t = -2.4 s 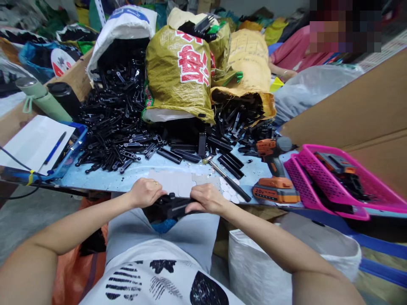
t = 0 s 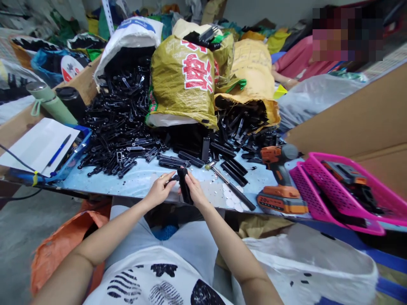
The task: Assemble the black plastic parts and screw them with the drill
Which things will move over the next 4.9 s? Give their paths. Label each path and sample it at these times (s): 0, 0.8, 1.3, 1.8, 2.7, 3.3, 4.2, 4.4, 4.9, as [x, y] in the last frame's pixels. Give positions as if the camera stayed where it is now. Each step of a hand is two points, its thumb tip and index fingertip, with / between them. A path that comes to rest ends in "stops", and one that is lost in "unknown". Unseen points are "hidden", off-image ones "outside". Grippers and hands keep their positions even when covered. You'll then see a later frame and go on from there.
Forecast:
black plastic channel piece: [184, 186] [180, 180] [177, 191] [170, 185] [163, 184] [161, 184] [171, 185] stops
short black plastic link: [172, 179] [173, 177] hidden hidden hidden hidden [163, 194] stops
long black plastic arm: hidden hidden hidden [238, 141] [189, 194] [187, 194] [194, 192] [198, 191] [198, 191]
left hand: [173, 181]/[176, 172] [173, 178]/[178, 168] [173, 189]/[184, 189] [171, 186]/[176, 179] [177, 186]/[180, 181] [181, 201]/[178, 183] [174, 144]/[176, 145] [173, 143]/[174, 145] [153, 139]/[152, 137]
right hand: [185, 177]/[182, 167] [178, 185]/[179, 168] [234, 143]/[236, 141] [239, 135]/[235, 137] [189, 198]/[193, 194] [187, 196]/[190, 194] [193, 196]/[194, 190] [210, 175]/[209, 172] [209, 153]/[212, 153]

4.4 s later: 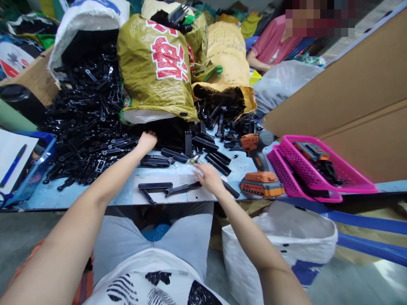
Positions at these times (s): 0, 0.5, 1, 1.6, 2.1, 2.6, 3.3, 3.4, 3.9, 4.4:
black plastic channel piece: [155, 186] [155, 186] [155, 186] [156, 187] [155, 186] [155, 185] [158, 264] [158, 268] [157, 214] [149, 199]
short black plastic link: [148, 197] [148, 197] [148, 197] [148, 197] [149, 198] [150, 216] [155, 268] [155, 274] [152, 219] hidden
long black plastic arm: [183, 188] [183, 188] [183, 188] [183, 188] [181, 188] [179, 187] [188, 274] [186, 277] [179, 214] [169, 203]
left hand: [153, 140]/[154, 142] [129, 140]/[128, 138] [138, 184]/[139, 184] [143, 187]/[144, 185] [144, 188]/[145, 183] [163, 197]/[165, 184] [147, 256]/[157, 260] [144, 252]/[158, 260] [148, 204]/[146, 223] [149, 193]/[138, 197]
right hand: [194, 171]/[193, 166] [192, 147]/[194, 146] [195, 151]/[196, 149] [177, 174]/[177, 175] [165, 186]/[175, 182] [168, 186]/[178, 182] [200, 285]/[193, 258] [190, 271]/[183, 257] [183, 208]/[176, 222] [162, 213]/[173, 197]

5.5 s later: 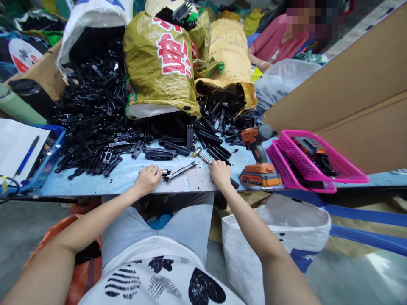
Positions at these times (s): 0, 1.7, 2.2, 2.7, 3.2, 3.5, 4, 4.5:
small hammer with black grip: [215, 167] [221, 175] stops
black plastic channel piece: [156, 173] hidden [147, 220] [179, 228] [162, 157] stops
long black plastic arm: [181, 171] [192, 210] [167, 239] [189, 232] hidden hidden hidden hidden
black plastic channel piece: hidden hidden hidden hidden [179, 138] [181, 148] [167, 163] [169, 176]
short black plastic link: hidden hidden hidden hidden hidden hidden [122, 153] [149, 170]
right hand: [211, 165]/[214, 166] [190, 214]/[202, 208] [177, 246]/[192, 228] [164, 190]/[159, 185] [180, 140]/[182, 140] [180, 144]/[182, 142] [166, 164]/[168, 156] [169, 181]/[166, 170]

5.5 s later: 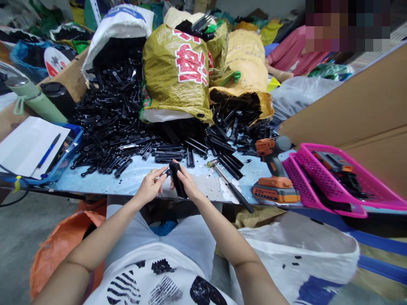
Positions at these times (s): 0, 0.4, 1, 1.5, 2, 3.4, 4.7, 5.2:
black plastic channel piece: [177, 180] [178, 173] [175, 178] [173, 182] [169, 180] [160, 182] hidden [173, 180]
short black plastic link: [164, 175] [167, 173] [166, 186] [166, 193] [163, 193] hidden hidden [167, 187]
long black plastic arm: hidden hidden hidden hidden hidden [185, 191] [197, 188] [197, 188]
left hand: [166, 175]/[169, 167] [169, 176]/[172, 166] [164, 173]/[162, 163] [167, 182]/[175, 178] [163, 182]/[170, 177] [178, 197]/[175, 180] [210, 158]/[211, 158] [165, 161]/[159, 166]
right hand: [177, 172]/[173, 160] [175, 177]/[172, 162] [177, 170]/[177, 156] [231, 130]/[238, 125] unknown

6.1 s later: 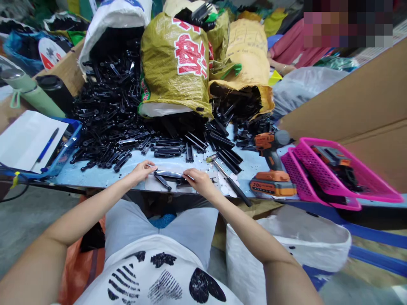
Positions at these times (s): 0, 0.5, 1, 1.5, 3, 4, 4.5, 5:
black plastic channel piece: [170, 175] [171, 175] [169, 174] [174, 180] [173, 234] [169, 201] [191, 233] [175, 176]
short black plastic link: [163, 182] [163, 181] hidden hidden [168, 240] hidden hidden hidden
long black plastic arm: [193, 183] [193, 183] [193, 183] [190, 188] [198, 241] [182, 206] [202, 234] [181, 180]
left hand: [159, 167]/[156, 167] [161, 179]/[157, 185] unknown
right hand: [185, 176]/[182, 175] [175, 179]/[171, 168] [159, 181]/[156, 170] [192, 187]/[203, 184] [203, 218]/[197, 226] [187, 204]/[196, 200] [211, 221]/[194, 201] [187, 152]/[194, 146]

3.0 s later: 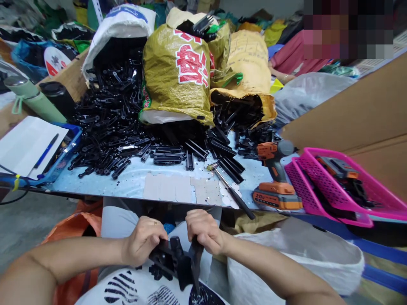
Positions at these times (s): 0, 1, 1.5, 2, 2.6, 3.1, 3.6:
black plastic channel piece: [169, 254] [166, 214] [188, 255] [174, 186] [169, 172] [163, 173] [160, 168]
long black plastic arm: [195, 264] [180, 221] [201, 258] [179, 190] hidden hidden hidden
black plastic channel piece: [189, 160] [189, 160] [189, 160] [189, 159] [201, 181] stops
left hand: [156, 237]/[166, 247] [163, 209]/[152, 205] [161, 285]/[183, 232] [184, 199]/[179, 180] [132, 150]/[133, 146] [161, 180]/[156, 167] [158, 174]/[156, 167]
right hand: [201, 238]/[195, 245] [184, 219]/[195, 214] [209, 242]/[191, 218] [187, 160]/[194, 154] [198, 192]/[194, 183] [161, 181]/[167, 166] [159, 174]/[163, 164]

